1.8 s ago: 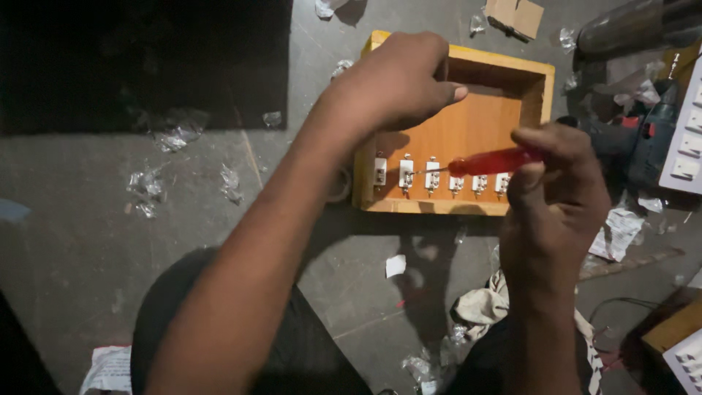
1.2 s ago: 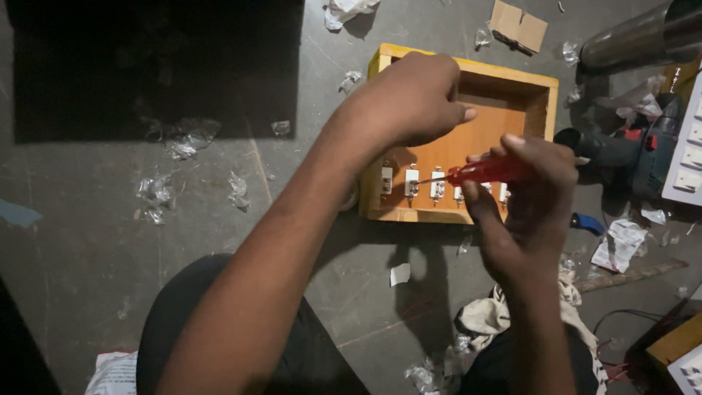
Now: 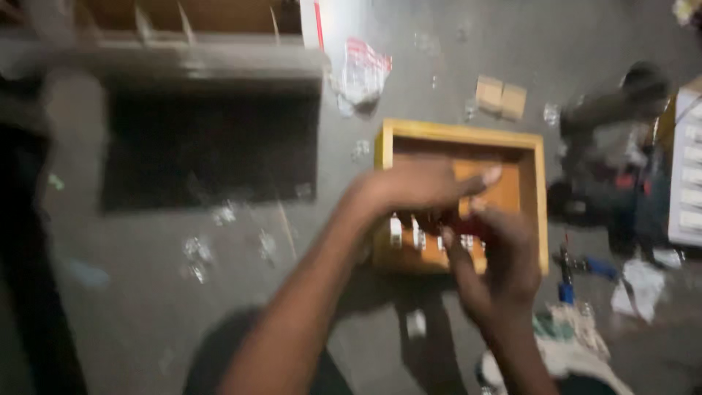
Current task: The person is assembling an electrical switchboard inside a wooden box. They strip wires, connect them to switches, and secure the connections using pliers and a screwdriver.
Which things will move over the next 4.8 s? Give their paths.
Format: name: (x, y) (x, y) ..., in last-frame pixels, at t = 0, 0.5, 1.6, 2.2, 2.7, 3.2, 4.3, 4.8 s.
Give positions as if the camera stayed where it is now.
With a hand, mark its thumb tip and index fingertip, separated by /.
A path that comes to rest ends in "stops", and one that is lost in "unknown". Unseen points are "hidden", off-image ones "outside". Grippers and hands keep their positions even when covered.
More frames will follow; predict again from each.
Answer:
red-handled screwdriver: (452, 225) hidden (451, 215) (467, 212) (455, 125) (417, 82) (407, 68) (482, 204)
white-faced switchboard with yellow wooden frame: (686, 165) (686, 165) (686, 165) (686, 165) (649, 185) outside outside hidden
left hand: (497, 175)/(450, 224) (461, 185)/(411, 228) (473, 173)/(415, 214) (456, 224)/(447, 219) (463, 140)/(447, 156) (416, 79)/(422, 110) (418, 78)/(422, 83) (467, 225)/(468, 195)
right hand: (450, 240)/(482, 210) (422, 246)/(439, 217) (464, 258)/(473, 210) (567, 191)/(579, 169) (677, 224)/(681, 239) outside outside (526, 200)/(533, 163)

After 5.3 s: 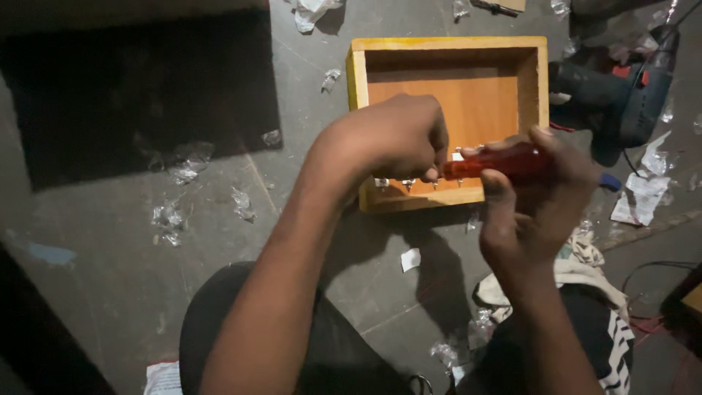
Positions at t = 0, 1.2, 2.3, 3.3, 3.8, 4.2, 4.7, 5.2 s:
red-handled screwdriver: (472, 167) (450, 164) (430, 175) (400, 187) (422, 163) (421, 153) (416, 175) (416, 209)
left hand: (427, 167)/(434, 167) (408, 159)/(415, 154) (390, 126)/(405, 123) (425, 82)/(395, 94) (413, 63)/(385, 67) (413, 62)/(383, 60) (414, 41)/(387, 45) (403, 26)/(389, 13)
right hand: (491, 174)/(537, 149) (457, 167)/(504, 146) (442, 184)/(463, 152) (415, 198)/(418, 166) (435, 169)/(459, 129) (452, 168)/(450, 130) (436, 195)/(467, 167) (488, 230)/(491, 220)

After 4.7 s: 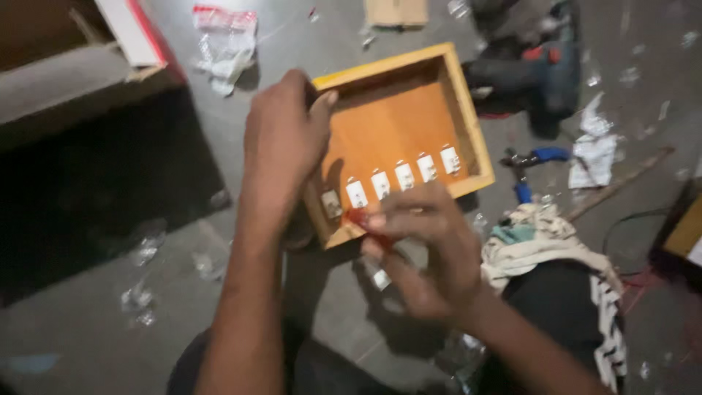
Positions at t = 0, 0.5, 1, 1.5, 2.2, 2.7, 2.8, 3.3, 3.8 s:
red-handled screwdriver: (360, 221) (379, 244) hidden hidden hidden (400, 295) stops
thin length of wire: hidden outside hidden hidden hidden hidden hidden (515, 173) (486, 173)
left hand: (329, 99)/(307, 106) (314, 89)/(300, 80) (319, 96)/(305, 104) (310, 84)/(302, 86) (307, 74)/(301, 75) (316, 65)/(307, 55) (367, 70)/(349, 55) (457, 196)/(463, 203) (452, 180)/(446, 173)
right hand: (370, 244)/(384, 219) (442, 256)/(445, 245) outside outside outside (644, 30)/(651, 26) (617, 103)/(650, 80) (526, 165)/(598, 123) (510, 162)/(539, 156)

